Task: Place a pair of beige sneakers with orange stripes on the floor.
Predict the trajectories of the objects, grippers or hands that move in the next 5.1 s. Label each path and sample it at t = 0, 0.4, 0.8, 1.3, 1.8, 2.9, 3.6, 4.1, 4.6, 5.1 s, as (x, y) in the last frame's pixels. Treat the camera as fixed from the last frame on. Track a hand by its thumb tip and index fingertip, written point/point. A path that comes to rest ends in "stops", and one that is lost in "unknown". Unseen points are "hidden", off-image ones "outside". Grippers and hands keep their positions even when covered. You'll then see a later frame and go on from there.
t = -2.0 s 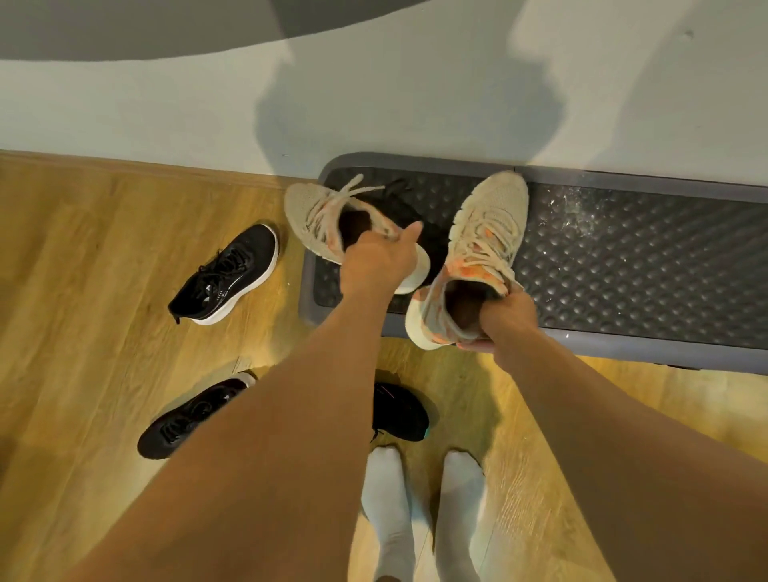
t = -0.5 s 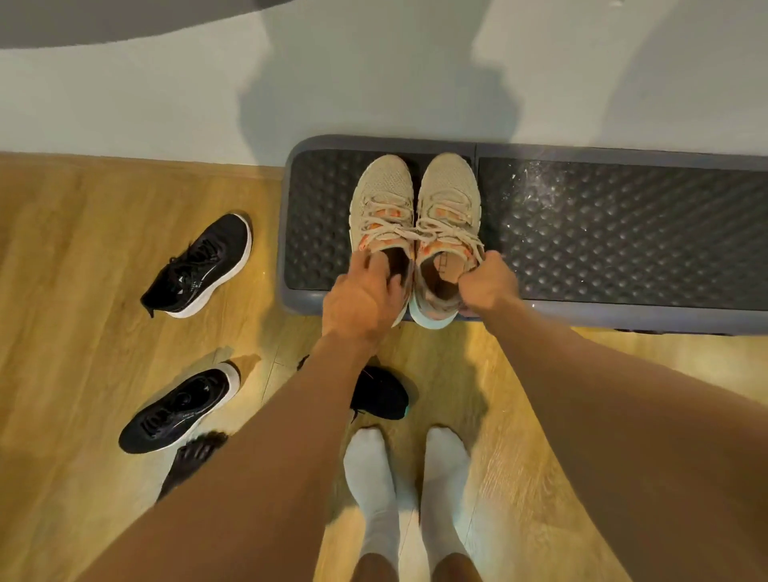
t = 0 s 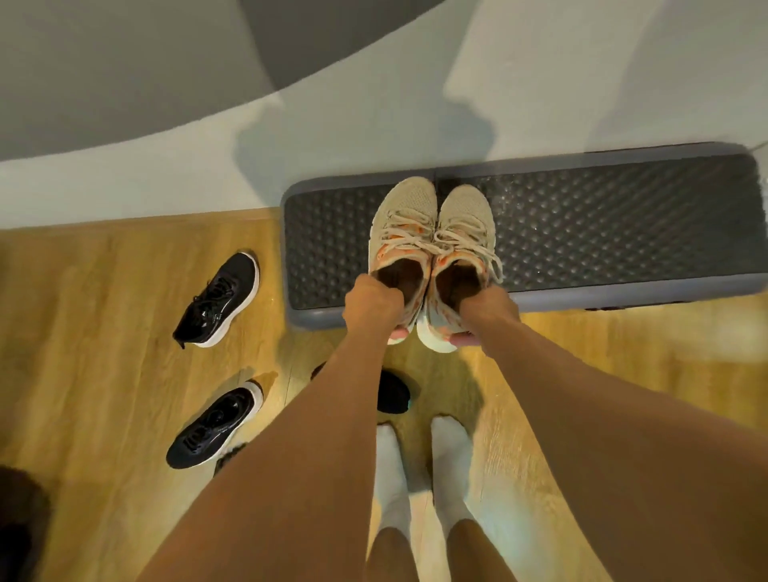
beige sneaker with orange stripes: (402, 246) outside hidden hidden hidden hidden hidden hidden outside outside
beige sneaker with orange stripes: (461, 262) outside hidden hidden hidden hidden hidden hidden outside outside
left hand: (389, 297)/(377, 291) (731, 331)/(644, 298) unknown

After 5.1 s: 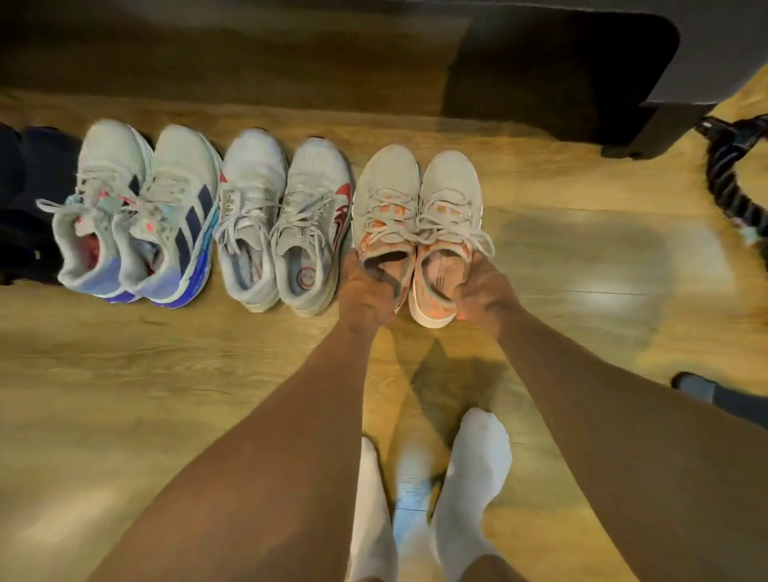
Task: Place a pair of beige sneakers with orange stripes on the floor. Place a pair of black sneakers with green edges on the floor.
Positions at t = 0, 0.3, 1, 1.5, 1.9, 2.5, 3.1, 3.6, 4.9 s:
beige sneaker with orange stripes: (388, 227) (385, 228) (374, 265) (374, 265) hidden hidden hidden hidden hidden
beige sneaker with orange stripes: (446, 234) (447, 233) (449, 267) (449, 267) hidden hidden hidden hidden hidden

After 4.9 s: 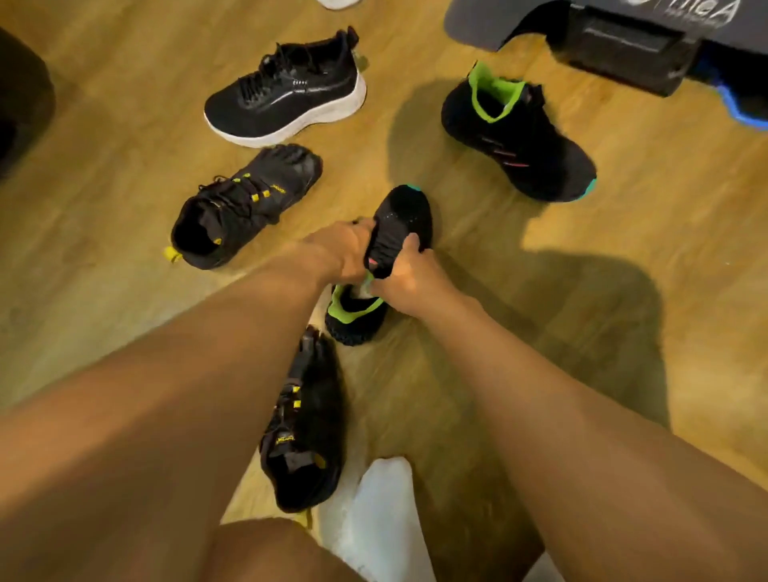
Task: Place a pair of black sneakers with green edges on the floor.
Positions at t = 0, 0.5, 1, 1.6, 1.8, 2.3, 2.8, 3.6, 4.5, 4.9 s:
black sneaker with green collar: (382, 262) (409, 264) (517, 274) (540, 257) (530, 271) (533, 268) (532, 232) (540, 229) (526, 263) hidden
black sneaker with green collar: (518, 138) (518, 138) (518, 138) (525, 135) (518, 146) (477, 142) (451, 169) (455, 214) (441, 247) hidden
left hand: (368, 274)/(369, 228) (429, 223)/(429, 218) (554, 227)/(548, 221) (532, 155)/(522, 143) (513, 159)/(514, 101) (464, 112)/(445, 118) (446, 155)/(433, 158) (519, 248)/(528, 219) (471, 294)/(463, 297) unknown
right hand: (365, 282)/(414, 230) (433, 256)/(424, 247) (546, 259)/(533, 264) (581, 222)/(539, 186) (576, 255)/(540, 209) (581, 263)/(559, 214) (580, 226)/(563, 183) (580, 225)/(575, 178) (571, 247)/(567, 231) unknown

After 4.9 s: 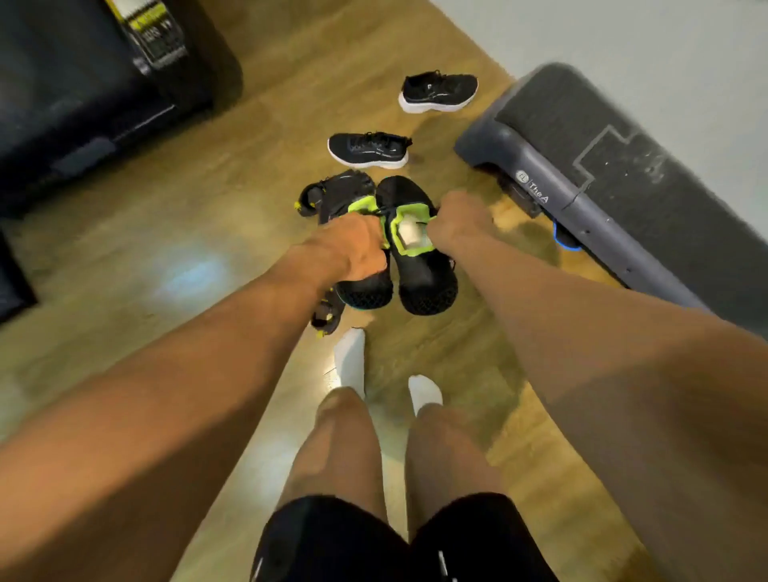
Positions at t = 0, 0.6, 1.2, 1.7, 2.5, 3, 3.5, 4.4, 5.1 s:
black sneaker with green collar: (415, 244) outside outside outside outside outside outside outside outside
black sneaker with green collar: (362, 240) outside hidden hidden hidden outside outside outside outside
left hand: (378, 256)/(373, 244) outside unknown
right hand: (442, 218)/(441, 219) outside unknown

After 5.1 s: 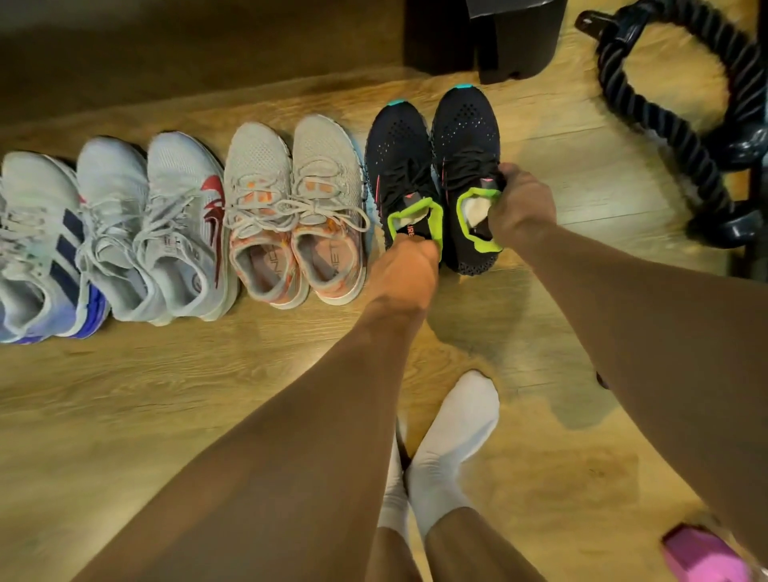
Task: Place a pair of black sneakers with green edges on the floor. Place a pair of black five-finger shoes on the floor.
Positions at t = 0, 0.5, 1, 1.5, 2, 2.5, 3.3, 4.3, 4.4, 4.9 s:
black sneaker with green collar: (468, 178) (489, 352) (489, 352) (489, 352) hidden hidden hidden hidden hidden hidden
black sneaker with green collar: (404, 186) (394, 335) (394, 335) (394, 335) hidden hidden hidden hidden hidden hidden
left hand: (413, 272)/(423, 258) (411, 272)/(408, 218) unknown
right hand: (504, 199)/(505, 164) (453, 250)/(441, 194) unknown

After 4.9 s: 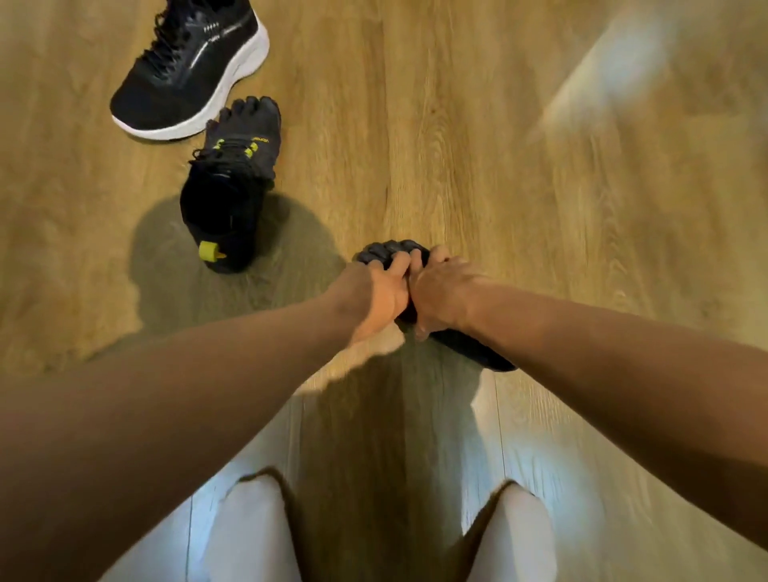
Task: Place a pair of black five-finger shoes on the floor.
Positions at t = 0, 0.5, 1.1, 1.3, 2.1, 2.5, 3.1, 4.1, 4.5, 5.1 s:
black five-finger shoe with yellow tab: (430, 306) (438, 233) (404, 200) (363, 211) (367, 210) (355, 218) (398, 249) hidden hidden hidden
black five-finger shoe with yellow tab: (232, 182) (232, 182) (232, 182) (242, 182) (236, 197) (286, 211) (318, 235) hidden hidden hidden
left hand: (383, 298)/(411, 247) (418, 169)/(451, 126) (314, 180)/(306, 148) (270, 207)/(228, 142) (227, 188)/(218, 157) (272, 231)/(244, 179) (281, 231)/(283, 230) unknown
right hand: (418, 338)/(417, 256) (440, 212)/(423, 203) (375, 177)/(392, 142) (336, 199)/(352, 154) (336, 182)/(359, 169) (329, 216)/(352, 203) (434, 254)/(428, 254) unknown

